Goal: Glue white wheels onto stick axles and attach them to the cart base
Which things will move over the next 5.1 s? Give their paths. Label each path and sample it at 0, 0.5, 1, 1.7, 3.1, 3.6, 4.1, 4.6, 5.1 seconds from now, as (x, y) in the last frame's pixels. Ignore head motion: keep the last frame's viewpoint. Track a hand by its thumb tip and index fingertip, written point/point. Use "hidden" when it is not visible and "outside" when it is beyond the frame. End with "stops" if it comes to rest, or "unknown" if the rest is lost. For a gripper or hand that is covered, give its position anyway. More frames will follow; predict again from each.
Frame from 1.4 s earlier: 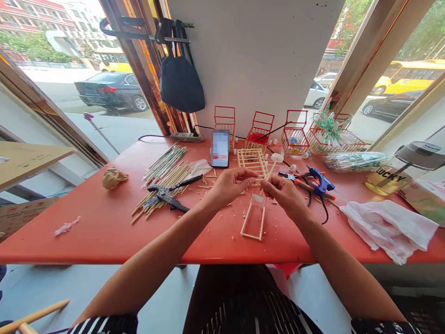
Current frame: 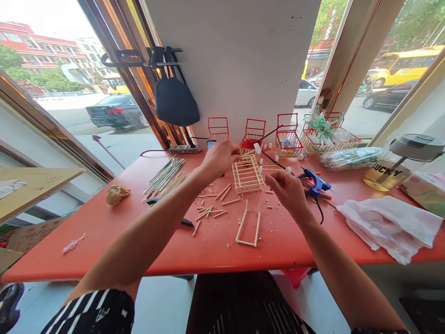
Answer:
stick axle with two white wheels: (243, 153) (247, 154) (245, 155) (245, 156) (240, 160) (223, 171) (232, 185) (235, 187) (228, 181)
left hand: (239, 158)/(239, 160) (241, 157)/(244, 159) (241, 156)/(243, 156) (241, 157)/(242, 156) (241, 164)/(239, 165) (226, 173)/(223, 174) (233, 187)/(232, 190) (236, 190)/(235, 193) (233, 184)/(230, 186)
right hand: (264, 175)/(269, 185) (256, 186)/(262, 194) (253, 190)/(260, 198) (252, 191)/(259, 199) (255, 196)/(255, 199) (261, 207)/(267, 212) (260, 205)/(259, 207) (254, 206)/(255, 208) (253, 200)/(259, 201)

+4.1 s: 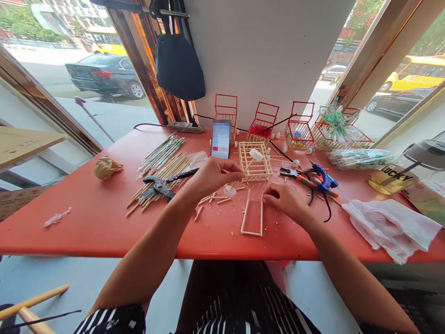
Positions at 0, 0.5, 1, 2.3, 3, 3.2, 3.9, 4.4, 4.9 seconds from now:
stick axle with two white wheels: (243, 173) (246, 175) (241, 168) (252, 183) (251, 181) (247, 175) (241, 165) (243, 171) (247, 177)
U-shaped wooden stick frame: (253, 214) (252, 214) (256, 211) (257, 211) (257, 212) (259, 211) (263, 222) stops
left hand: (245, 175)/(242, 177) (248, 178)/(244, 182) (246, 172)/(241, 173) (251, 184)/(250, 189) (250, 182)/(250, 187) (245, 176)/(245, 180) (239, 168)/(239, 172) (241, 173)/(240, 178) (248, 181)/(245, 186)
right hand: (266, 196)/(264, 198) (259, 196)/(261, 199) (263, 191)/(268, 193) (258, 187)/(253, 188) (257, 188)/(253, 190) (261, 187)/(261, 193) (245, 200)/(252, 202) (259, 195)/(259, 202) (268, 193)/(271, 198)

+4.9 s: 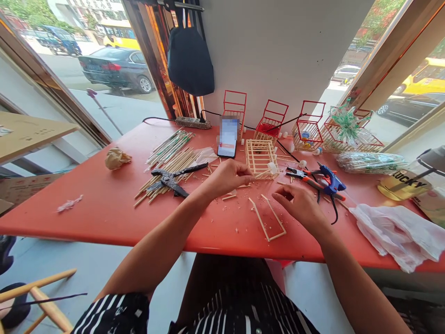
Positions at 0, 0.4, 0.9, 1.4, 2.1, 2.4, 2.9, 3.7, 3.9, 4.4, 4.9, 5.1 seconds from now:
stick axle with two white wheels: (254, 175) (258, 183) (258, 186) (257, 188) (256, 188) (256, 190) (260, 190) (263, 187) (263, 185) (261, 192) stops
left hand: (255, 180)/(252, 185) (257, 185)/(253, 190) (256, 182)/(255, 188) (246, 189)/(246, 193) (242, 191)/(242, 194) (241, 193)/(243, 197) (246, 193)/(246, 197) (249, 189)/(247, 194) (247, 188)/(245, 192) (246, 193)/(246, 197) (251, 191)/(251, 196) (243, 183)/(247, 187)
right hand: (274, 193)/(276, 198) (270, 183)/(266, 177) (265, 185)/(266, 184) (267, 186)/(266, 187) (269, 201)/(275, 207) (268, 203)/(273, 212) (269, 201)/(273, 209) (271, 201)/(274, 210) (272, 201)/(275, 211) (281, 207)/(282, 215) (279, 209)/(280, 216) (279, 208)/(279, 216)

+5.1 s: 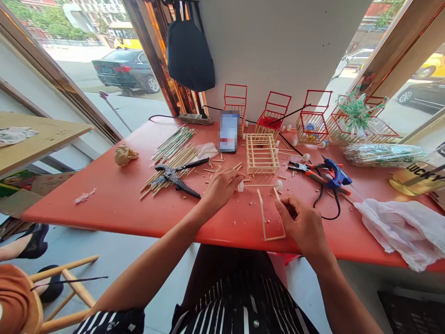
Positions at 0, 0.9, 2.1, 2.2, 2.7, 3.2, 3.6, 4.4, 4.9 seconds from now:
U-shaped wooden stick frame: (271, 215) (271, 217) (262, 209) (262, 209) (262, 213) (262, 214) (262, 215) (261, 215) (258, 213)
blue hot glue gun: (337, 174) (337, 174) (337, 174) (337, 174) (337, 174) (337, 174) (334, 174) (347, 166) (350, 134)
left hand: (242, 177)/(246, 181) (239, 191)/(245, 181) (262, 196)/(260, 204) (262, 200)/(258, 202) (261, 203)/(258, 203) (261, 205)/(259, 205) (261, 206)/(259, 205) (260, 205)/(259, 206) (259, 202)/(256, 203)
right hand: (277, 202)/(278, 210) (276, 203)/(277, 211) (268, 198)/(270, 207) (268, 198)/(270, 207) (326, 189)/(322, 193) (341, 175)/(344, 192) (336, 173)/(340, 191) (351, 171)/(348, 186) (354, 150)/(338, 162)

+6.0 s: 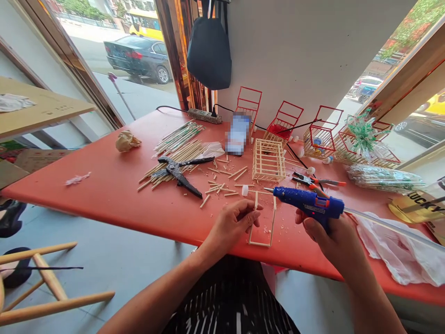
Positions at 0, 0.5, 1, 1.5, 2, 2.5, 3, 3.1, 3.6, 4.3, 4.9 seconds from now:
blue hot glue gun: (311, 203) (297, 203) (296, 203) (294, 203) (294, 203) (293, 205) (292, 203) (291, 203) (291, 204) (293, 207) (290, 204)
right hand: (301, 216)/(299, 219) (295, 215)/(298, 223) (296, 215)/(300, 225) (296, 215)/(300, 223) (296, 216)/(303, 225) (296, 218)/(304, 227) stops

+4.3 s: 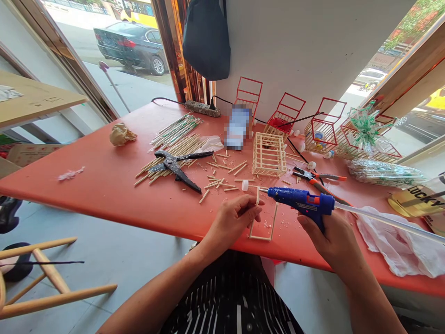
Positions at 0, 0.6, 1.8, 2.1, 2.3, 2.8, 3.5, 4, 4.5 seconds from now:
blue hot glue gun: (305, 202) (303, 200) (308, 195) (307, 198) (304, 196) (307, 199) (304, 194) (312, 199) (318, 197)
right hand: (298, 213)/(307, 224) (296, 210)/(307, 223) (300, 206)/(305, 216) (300, 208)/(304, 220) (297, 206)/(304, 219) (300, 211)/(307, 224) (296, 205)/(301, 219) (304, 211)/(308, 223) (308, 210)/(310, 221)

